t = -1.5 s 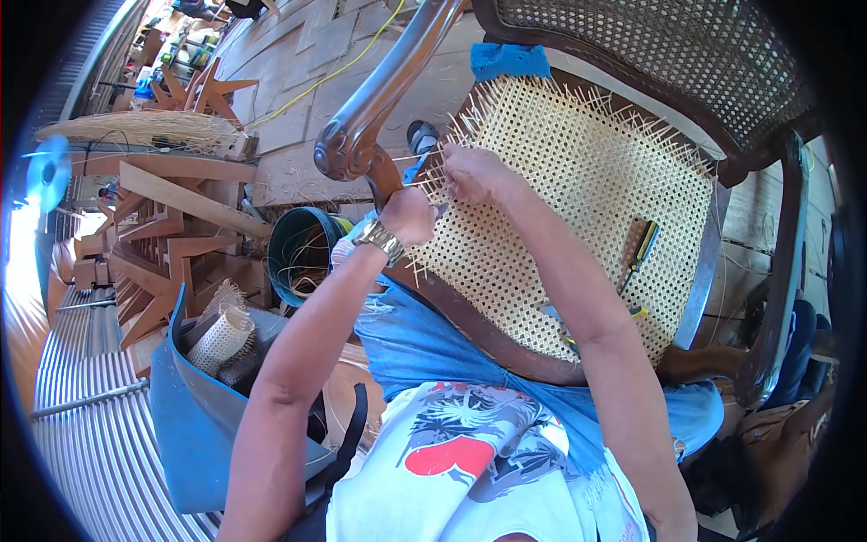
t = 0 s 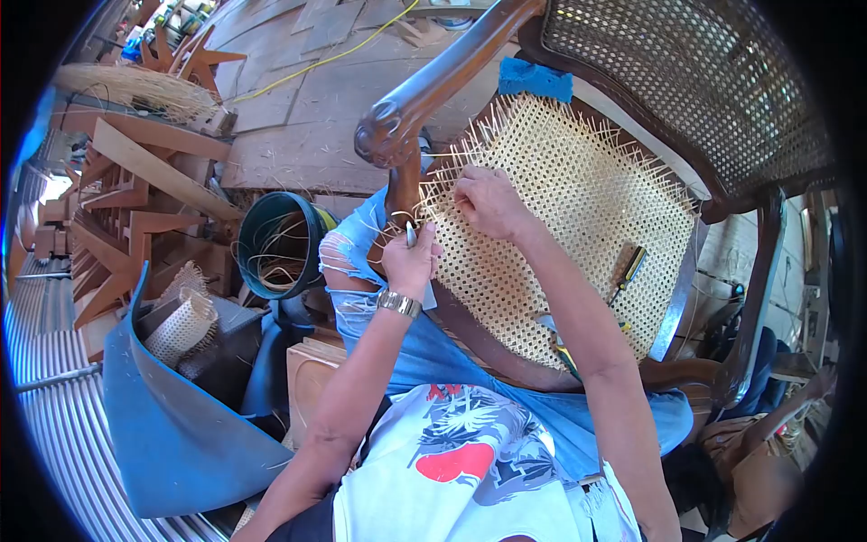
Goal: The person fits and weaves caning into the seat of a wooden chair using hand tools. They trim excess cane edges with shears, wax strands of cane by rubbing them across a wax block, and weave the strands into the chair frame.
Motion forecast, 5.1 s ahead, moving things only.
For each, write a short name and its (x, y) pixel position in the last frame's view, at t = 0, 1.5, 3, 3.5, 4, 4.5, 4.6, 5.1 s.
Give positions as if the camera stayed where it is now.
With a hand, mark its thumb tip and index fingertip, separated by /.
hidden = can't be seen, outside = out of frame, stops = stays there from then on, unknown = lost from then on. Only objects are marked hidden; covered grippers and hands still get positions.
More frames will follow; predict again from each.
small metal knife: (412, 237) hidden (386, 299) (428, 226) (429, 227) (440, 221) stops
left hand: (434, 223)/(432, 238) (427, 227)/(424, 229) (400, 264)/(402, 279) (415, 233)/(415, 242) (428, 231)/(417, 247) (436, 222)/(420, 237) (430, 223)/(413, 236) (437, 220)/(428, 239)
right hand: (465, 202)/(463, 199) (459, 203)/(466, 197) (439, 179)/(445, 184) (461, 194)/(466, 192) (461, 189)/(456, 186) (461, 193)/(462, 191) stops

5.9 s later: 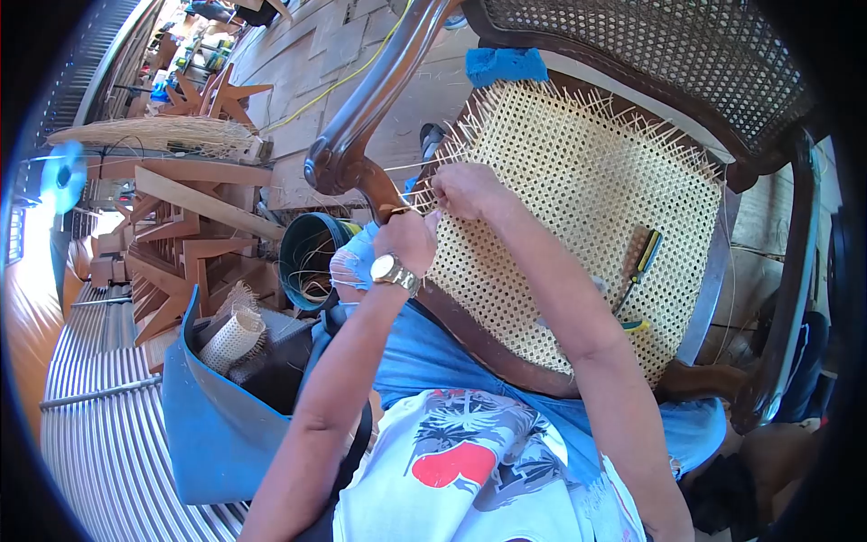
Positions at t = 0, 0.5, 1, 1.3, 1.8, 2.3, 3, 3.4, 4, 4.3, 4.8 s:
small metal knife: (433, 218) (379, 242) (412, 239) (415, 231) (412, 231) (436, 223) (429, 226) (394, 241) (384, 240) (400, 228) (343, 272)
left hand: (435, 216)/(414, 233) (394, 243)/(376, 258) (420, 238)/(407, 234) (416, 239)/(405, 238) (416, 227)/(402, 232) (422, 233)/(421, 226) (430, 234)/(417, 237) (397, 242)/(384, 246) (390, 242)/(382, 253) (403, 232)/(397, 244) (357, 265)/(351, 283)
right hand: (449, 201)/(445, 196) (448, 210)/(451, 210) (439, 218)/(436, 214) (446, 212)/(443, 201) (442, 208)/(443, 207) (446, 214)/(445, 211) (444, 214)/(442, 208) (444, 204)/(441, 199) (434, 220)/(446, 204) (430, 216)/(435, 196) (427, 291)/(429, 252)

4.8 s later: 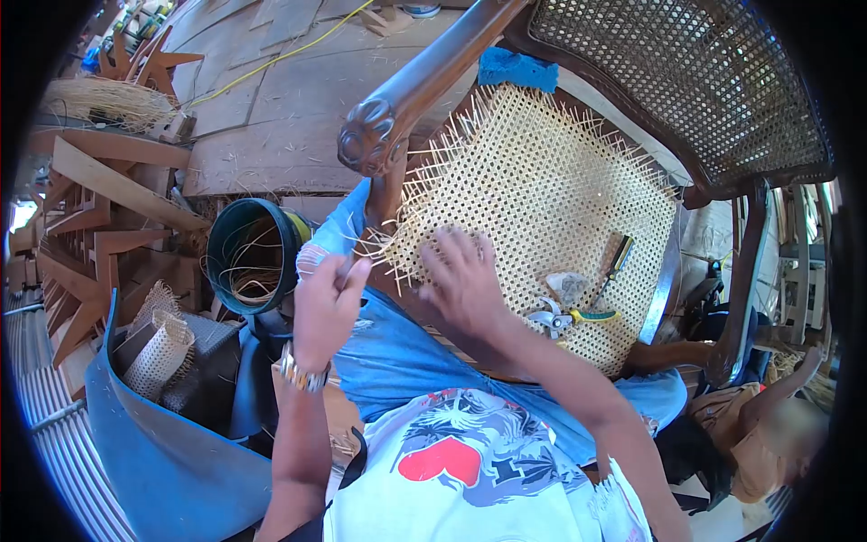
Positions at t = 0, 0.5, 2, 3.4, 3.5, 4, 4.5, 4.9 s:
small metal knife: (344, 271) (460, 247) (444, 204) (474, 199) (518, 217) (384, 289) (401, 255) (400, 242)
left hand: (367, 264)/(351, 285) (449, 254)/(447, 236) (438, 250)/(427, 248) (421, 266)/(412, 254) (420, 306)/(414, 280) (385, 303)/(394, 311) (396, 266)/(394, 264) (389, 251)/(386, 248)
right hand: (424, 290)/(430, 248) (464, 256)/(470, 213) (453, 211)/(468, 204) (483, 204)/(487, 203) (516, 234)/(515, 238) (434, 225)/(430, 215) (429, 208)/(430, 208) (440, 210)/(439, 207)

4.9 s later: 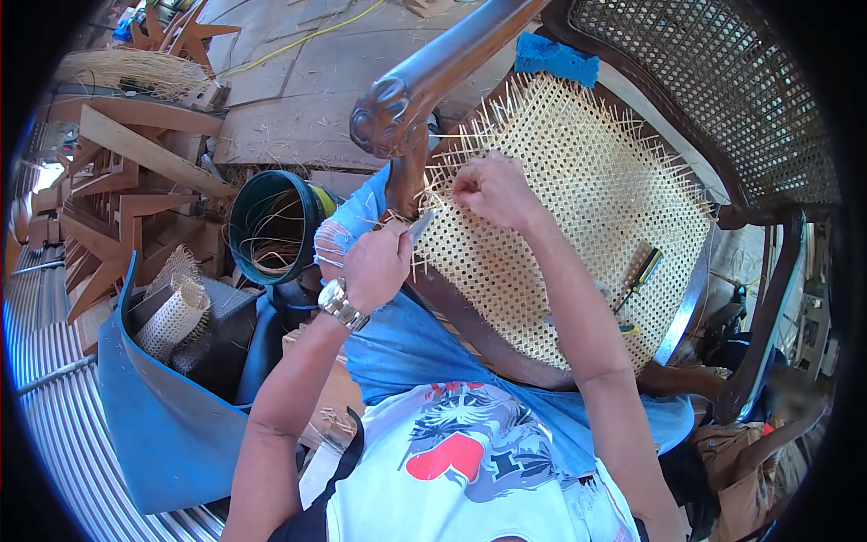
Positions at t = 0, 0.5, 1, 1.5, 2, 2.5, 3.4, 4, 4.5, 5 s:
small metal knife: (419, 228) (433, 212) (435, 210) (434, 211) (434, 213) (438, 209) (427, 219) (416, 215) (440, 217) (452, 222)
left hand: (407, 236)/(404, 233) (420, 217)/(413, 217) (424, 209)/(418, 213) (422, 210)/(420, 212) (425, 210)/(424, 212) (428, 204)/(427, 208) (419, 223)/(412, 232) (427, 212)/(412, 232) (462, 225)/(434, 238) (439, 230)/(430, 203)
right hand: (463, 199)/(463, 196) (456, 180)/(447, 181) (460, 184)/(454, 178) (464, 186)/(455, 177) (456, 180)/(444, 176) (452, 177)/(448, 175) (454, 184)/(452, 184) (457, 187)/(450, 190) (460, 183)/(455, 184) (458, 192)/(455, 195)

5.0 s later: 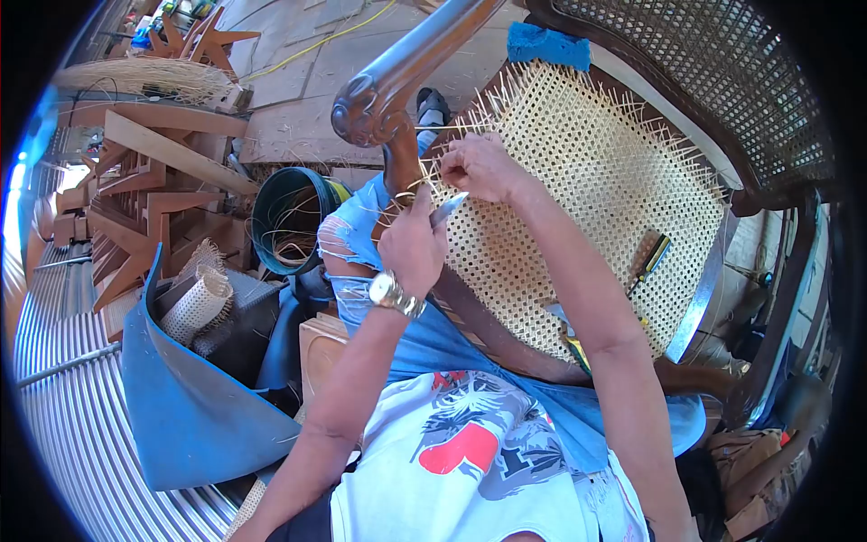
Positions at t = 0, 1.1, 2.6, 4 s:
small metal knife: (447, 209) (459, 215) (449, 248) (389, 221)
left hand: (435, 216)/(426, 191) (436, 216)/(446, 202) (449, 250)/(451, 240) (401, 208)/(400, 211)
right hand: (456, 181)/(453, 183) (456, 187)/(450, 178) (463, 231)/(474, 206) (720, 222)/(722, 210)

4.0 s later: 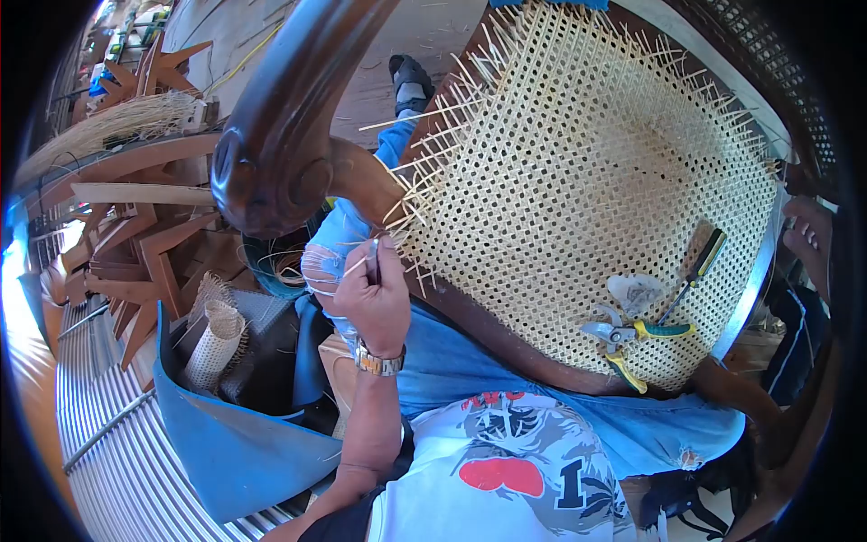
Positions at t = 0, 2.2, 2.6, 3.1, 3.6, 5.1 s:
wooden armchair with cane seat: (623, 135) (623, 135) (623, 135) (623, 135) (623, 135) (769, 183)
left hand: (385, 242)/(385, 244) (510, 346)/(506, 333) (588, 317)/(583, 296) (597, 307)/(593, 284) (570, 304)/(566, 279) (469, 328)/(467, 305)

